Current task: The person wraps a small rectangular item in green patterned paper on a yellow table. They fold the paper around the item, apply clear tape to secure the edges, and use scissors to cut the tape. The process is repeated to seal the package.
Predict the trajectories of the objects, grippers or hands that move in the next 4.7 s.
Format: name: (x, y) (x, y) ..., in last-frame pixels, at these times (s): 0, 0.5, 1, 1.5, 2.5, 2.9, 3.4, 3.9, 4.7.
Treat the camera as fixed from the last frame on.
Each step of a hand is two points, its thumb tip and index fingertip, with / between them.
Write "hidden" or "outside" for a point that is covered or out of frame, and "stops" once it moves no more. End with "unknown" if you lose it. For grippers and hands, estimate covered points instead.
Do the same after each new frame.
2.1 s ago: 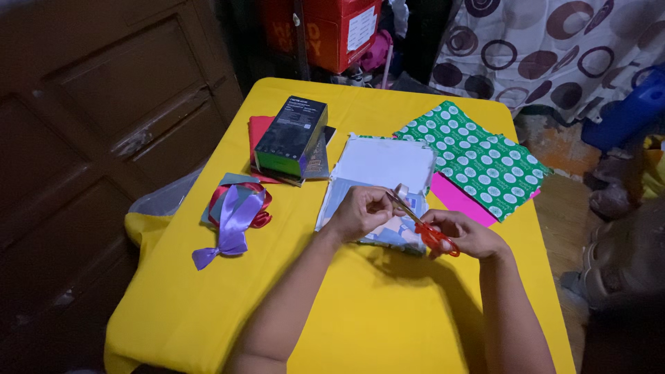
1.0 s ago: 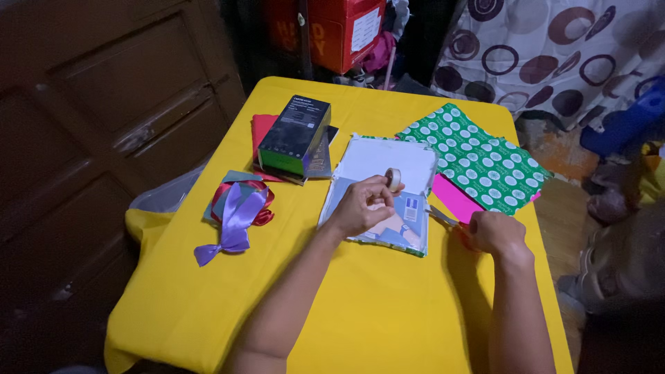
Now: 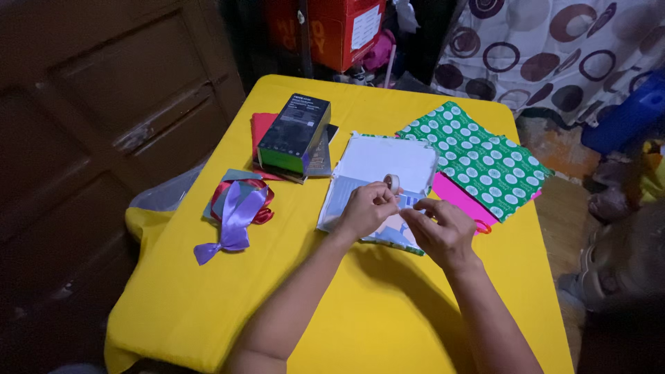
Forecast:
roll of clear tape: (392, 184) (387, 180) (298, 185) (283, 195) stops
strip of clear tape: (401, 210) (409, 210) (433, 187) (400, 199) (343, 220) stops
left hand: (396, 204)/(393, 206) (389, 196)/(392, 197) (303, 208)/(300, 205) (341, 233)/(340, 224) (336, 224)/(335, 221) stops
right hand: (405, 212)/(407, 213) (413, 212)/(413, 213) (434, 197)/(440, 173) (378, 243)/(382, 204) (358, 229)/(357, 221) (352, 228)/(350, 220) (354, 226)/(351, 214) (347, 226)/(351, 215) (339, 227)/(349, 218)

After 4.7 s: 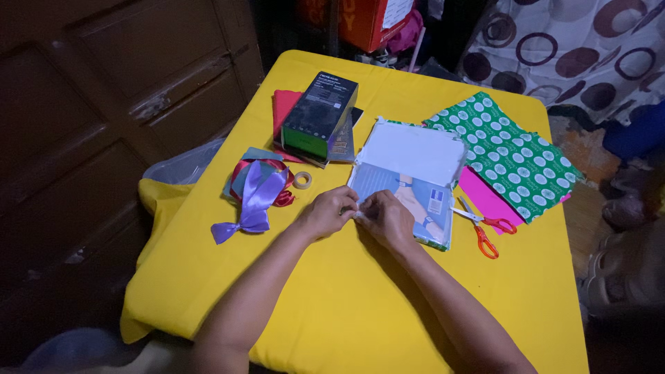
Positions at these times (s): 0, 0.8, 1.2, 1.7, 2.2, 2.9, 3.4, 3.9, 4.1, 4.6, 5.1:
green patterned wrapping paper: (406, 169) (408, 168) (407, 168) (405, 170) (406, 173) (411, 175) (404, 203) (404, 209) stops
blue illustrated book: (404, 199) (404, 199) (404, 199) (400, 203) (400, 205) (401, 207) (405, 224) hidden hidden hidden hidden
left hand: (355, 213)/(355, 209) (353, 215)/(362, 212) (363, 220)/(364, 203) (364, 172)/(363, 165) (355, 163)/(353, 160) (362, 165)/(362, 155) (352, 192)/(360, 181) (348, 201)/(355, 196) (345, 206)/(346, 206) (382, 235)/(380, 230) (384, 230)/(378, 231)
right hand: (357, 218)/(369, 209) (369, 206)/(375, 201) (418, 204)/(420, 198) (447, 182)/(468, 171) (454, 187)/(461, 174) (459, 196)/(461, 191) (466, 204)/(461, 188) (447, 236)/(438, 215) (421, 248)/(420, 231) (422, 246)/(421, 236) (416, 242)/(417, 234)

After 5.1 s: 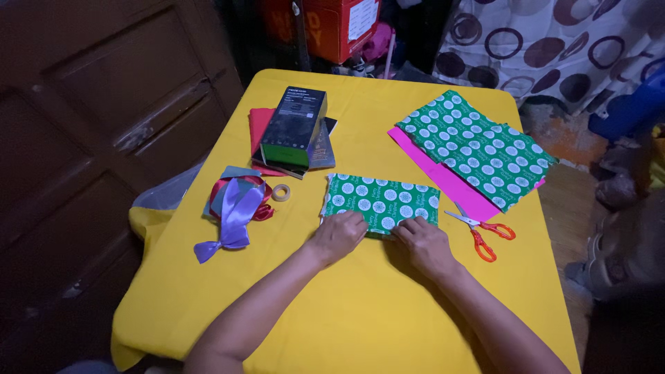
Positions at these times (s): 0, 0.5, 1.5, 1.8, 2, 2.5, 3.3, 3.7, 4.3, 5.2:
green patterned wrapping paper: (380, 207) (380, 207) (380, 206) (380, 207) (380, 205) (381, 207) (381, 206) (378, 207) (384, 203) (407, 183)
left hand: (364, 231)/(358, 232) (358, 238)/(355, 239) (372, 237)/(365, 237) (374, 235)/(369, 235) (374, 236)/(369, 237) (362, 240)/(365, 237) (361, 239)/(357, 238) (358, 240)/(357, 239) (340, 206)/(337, 193) (379, 190)/(393, 177)
right hand: (396, 238)/(396, 231) (406, 247)/(396, 234) (398, 245)/(390, 233) (399, 244)/(391, 233) (399, 244)/(391, 234) (397, 247)/(392, 238) (391, 244)/(396, 239) (394, 192)/(399, 173) (401, 194)/(399, 191) (380, 230)/(377, 222)

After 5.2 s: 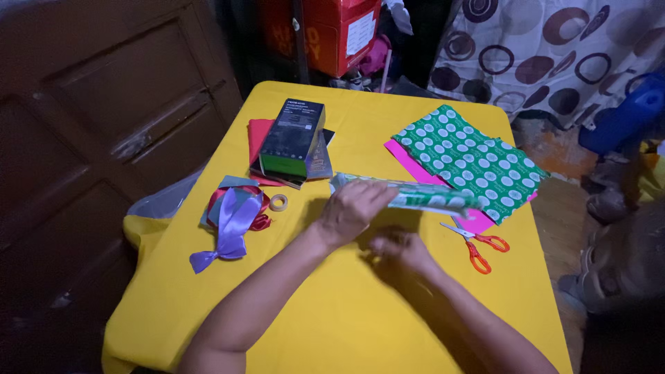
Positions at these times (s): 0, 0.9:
green patterned wrapping paper: (405, 196) (380, 206)
left hand: (377, 202)/(391, 190) (355, 221)/(364, 215)
right hand: (377, 242)/(374, 233) (416, 230)/(409, 220)

